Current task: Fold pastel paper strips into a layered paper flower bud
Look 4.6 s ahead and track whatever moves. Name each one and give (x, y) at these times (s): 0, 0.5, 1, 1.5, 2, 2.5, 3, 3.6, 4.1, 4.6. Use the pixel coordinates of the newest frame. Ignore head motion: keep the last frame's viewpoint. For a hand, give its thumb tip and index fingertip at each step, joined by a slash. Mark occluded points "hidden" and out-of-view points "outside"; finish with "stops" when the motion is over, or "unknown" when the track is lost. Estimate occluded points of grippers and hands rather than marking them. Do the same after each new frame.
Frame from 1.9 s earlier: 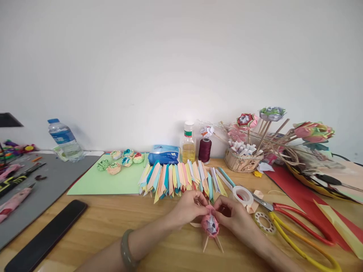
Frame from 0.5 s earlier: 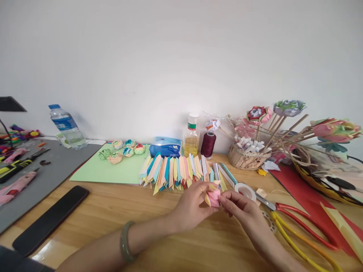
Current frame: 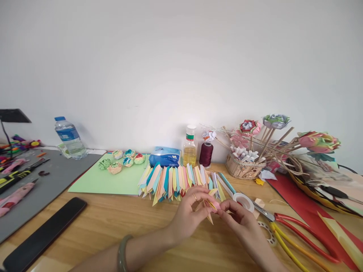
left hand: (214, 208)/(218, 205) (214, 212)/(209, 210) (210, 207)/(204, 205) (207, 203)/(201, 203) (201, 191)/(198, 195) (206, 198)/(208, 199) (213, 211)/(210, 213) (213, 219)/(212, 229) (211, 215)/(210, 224) (207, 202)/(200, 206)
right hand: (217, 208)/(218, 217) (215, 210)/(217, 218) (219, 206)/(222, 219) (219, 206)/(222, 218) (231, 198)/(228, 202) (219, 218)/(216, 195) (217, 209)/(216, 211) (213, 213)/(210, 212) (213, 211)/(213, 215) (215, 208)/(217, 219)

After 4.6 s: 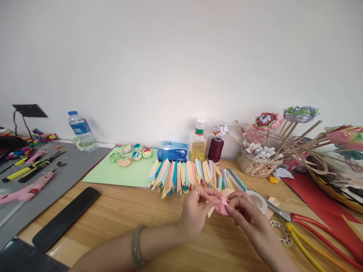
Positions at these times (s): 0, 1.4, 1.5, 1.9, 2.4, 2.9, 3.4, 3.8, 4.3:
pink layered paper flower bud: (222, 206) (223, 206) (225, 198) (223, 203) (223, 206) (222, 208) (225, 206) (227, 208) (228, 215)
left hand: (219, 198)/(211, 202) (209, 183)/(216, 185) (204, 180)/(216, 179) (233, 224)/(229, 194) (232, 226)/(226, 197) (233, 226)/(226, 194) (230, 219)/(227, 193) (232, 226)/(229, 190) (220, 216)/(227, 186)
right hand: (227, 205)/(229, 216) (232, 206)/(228, 201) (234, 204)/(235, 200) (231, 212)/(233, 209) (229, 214)/(223, 195) (229, 216)/(221, 197) (232, 214)/(225, 198) (232, 216)/(228, 200) (234, 203)/(231, 191)

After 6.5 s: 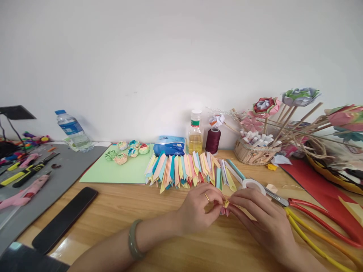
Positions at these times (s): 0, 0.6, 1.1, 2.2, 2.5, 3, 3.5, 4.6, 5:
pink layered paper flower bud: (225, 208) (225, 208) (227, 206) (226, 222) (225, 220) (223, 219) (222, 220) (218, 195) (220, 201)
left hand: (222, 205)/(224, 208) (221, 203)/(230, 201) (222, 206)/(225, 210) (230, 209)/(221, 206) (227, 208)/(221, 203) (226, 206)/(219, 203) (223, 205)/(218, 205) (227, 208)/(228, 183) (224, 192)/(226, 192)
right hand: (233, 205)/(229, 202) (233, 205)/(230, 202) (234, 211)/(230, 215) (226, 207)/(226, 209) (223, 206)/(226, 208) (222, 204)/(226, 210) (223, 204)/(227, 212) (229, 192)/(231, 204) (223, 197)/(224, 206)

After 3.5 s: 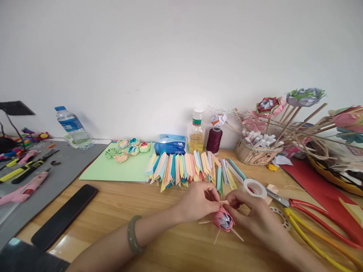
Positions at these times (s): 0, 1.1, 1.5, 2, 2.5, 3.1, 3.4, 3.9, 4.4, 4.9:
pink layered paper flower bud: (223, 219) (220, 195) (222, 200) (218, 196) (217, 194) (225, 204) (227, 210) stops
left hand: (225, 205)/(219, 204) (228, 208)/(230, 183) (226, 192)/(228, 192) (221, 185)/(214, 190) (213, 179)/(209, 186) (219, 184)/(219, 189) (222, 187)/(219, 192) (227, 197)/(229, 189) (227, 199)/(228, 189) (227, 200)/(227, 192)
right hand: (224, 204)/(228, 212) (231, 192)/(232, 204) (225, 197)/(226, 206) (223, 197)/(227, 208) (224, 198)/(228, 209) (237, 189)/(231, 183) (229, 194)/(225, 195) (228, 196)/(224, 193) (229, 197)/(229, 197) (230, 197)/(233, 204)

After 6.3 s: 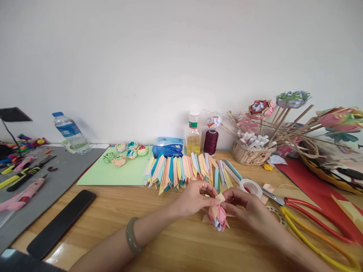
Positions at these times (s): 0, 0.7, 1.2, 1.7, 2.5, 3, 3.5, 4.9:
pink layered paper flower bud: (217, 216) (215, 216) (215, 216) (218, 209) (219, 194) (216, 195) (213, 194) (228, 208)
left hand: (221, 203)/(218, 197) (221, 204)/(217, 200) (218, 204)/(215, 202) (218, 192)/(220, 186) (228, 205)/(228, 188) (213, 183)/(218, 188) (207, 180)/(211, 185) (219, 194)/(226, 196)
right hand: (220, 202)/(221, 206) (218, 202)/(221, 208) (218, 202)/(218, 209) (227, 201)/(225, 205) (224, 192)/(224, 203) (219, 197)/(221, 210) (217, 198)/(222, 211) (228, 191)/(224, 193)

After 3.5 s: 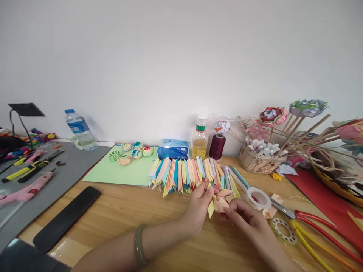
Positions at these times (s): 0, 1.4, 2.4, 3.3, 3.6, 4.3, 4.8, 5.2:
pink layered paper flower bud: (220, 201) (235, 218) (230, 225) (232, 217) (234, 223) (230, 214) (233, 212) (231, 223)
left hand: (214, 186)/(218, 191) (227, 202)/(233, 205) (228, 211)/(226, 201) (227, 205)/(229, 207) (233, 207)/(229, 207) (233, 209)/(229, 205) (233, 210)/(233, 212) (233, 215)/(226, 208)
right hand: (224, 205)/(229, 220) (236, 200)/(231, 201) (229, 209)/(224, 203) (234, 208)/(236, 213) (233, 207)/(233, 209) (237, 211)/(235, 215) (239, 215)/(234, 217) (231, 209)/(231, 213)

